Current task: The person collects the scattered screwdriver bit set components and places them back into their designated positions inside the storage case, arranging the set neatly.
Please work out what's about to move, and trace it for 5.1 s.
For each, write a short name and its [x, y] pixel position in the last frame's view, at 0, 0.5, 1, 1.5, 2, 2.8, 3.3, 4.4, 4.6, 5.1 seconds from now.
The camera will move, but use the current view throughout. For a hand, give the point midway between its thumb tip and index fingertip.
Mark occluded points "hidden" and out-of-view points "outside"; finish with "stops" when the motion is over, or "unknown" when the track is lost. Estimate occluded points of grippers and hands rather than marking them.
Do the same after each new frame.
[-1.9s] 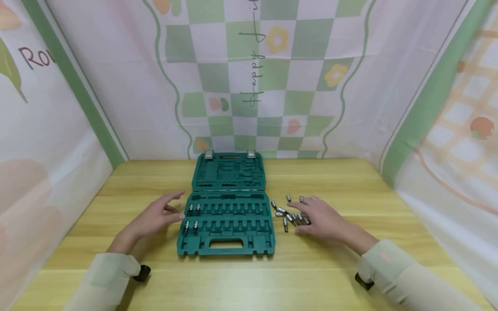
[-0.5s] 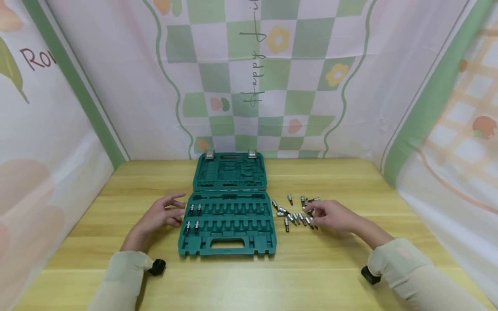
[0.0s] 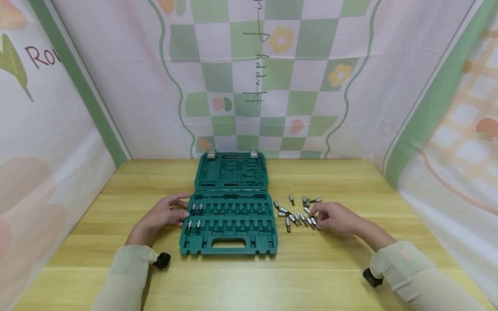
silver socket bit with dark tip: [315, 222] [314, 222] [315, 223] [314, 222] [313, 218] [311, 217] [305, 209] [287, 206] [284, 207] [279, 208]
right hand: [323, 221] [323, 222] [326, 223] [325, 222] [327, 221] [322, 217] [317, 209] [298, 204] [295, 205] [290, 205]

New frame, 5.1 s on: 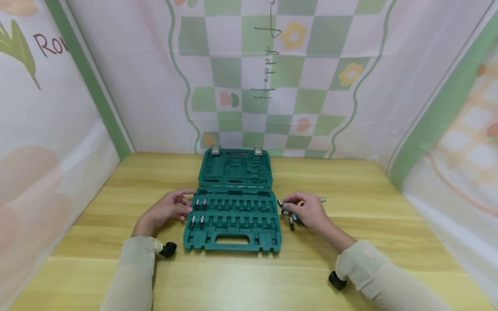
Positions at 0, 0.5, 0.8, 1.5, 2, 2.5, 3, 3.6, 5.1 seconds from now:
silver socket bit with dark tip: [283, 206] [276, 209] [271, 209] [264, 211] [263, 216] [264, 220] stops
right hand: [294, 204] [286, 206] [281, 205] [274, 206] [273, 211] [273, 216] [273, 217] [274, 218] [291, 206]

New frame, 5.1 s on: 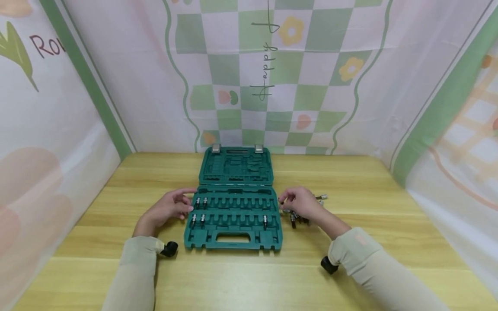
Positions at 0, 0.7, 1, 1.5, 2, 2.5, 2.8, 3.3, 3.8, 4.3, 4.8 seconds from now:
silver socket bit with dark tip: hidden [286, 210] [286, 209] [285, 207] [286, 201] [282, 197] [280, 196] [272, 197] [267, 199] [264, 202] [264, 204]
right hand: [291, 204] [296, 209] [295, 209] [294, 207] [296, 203] [292, 197] [289, 195] [282, 195] [276, 197] stops

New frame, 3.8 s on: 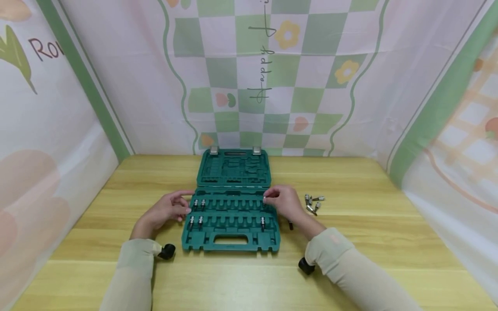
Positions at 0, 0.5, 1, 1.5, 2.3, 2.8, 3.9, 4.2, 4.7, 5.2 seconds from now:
right hand: [274, 199] [272, 200] [272, 201] [272, 202] [281, 198] [287, 198] [287, 205] [287, 205] [288, 200] [282, 196]

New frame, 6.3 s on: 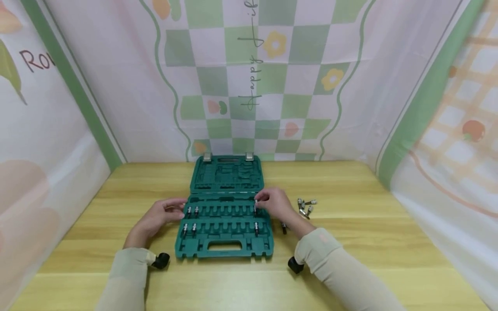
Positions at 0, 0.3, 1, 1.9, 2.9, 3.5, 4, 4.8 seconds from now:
silver socket bit with dark tip: [256, 203] [252, 204] [249, 205] [248, 208] stops
right hand: [265, 202] [262, 203] [258, 204] [258, 205] [258, 205] [265, 198] [275, 194] [287, 202]

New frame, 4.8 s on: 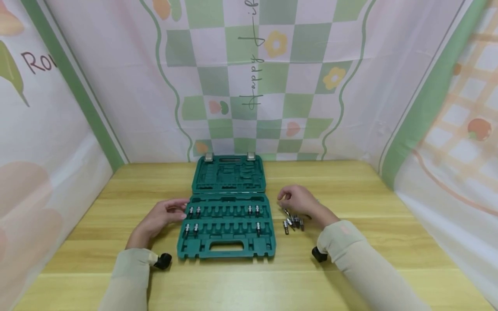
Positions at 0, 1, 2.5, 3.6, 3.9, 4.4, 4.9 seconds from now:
silver socket bit with dark tip: [286, 212] [284, 207] [270, 199] [258, 210] [255, 213] [252, 216] [251, 219]
right hand: [289, 202] [294, 209] [280, 198] [268, 209] [265, 211] [262, 212] [261, 216]

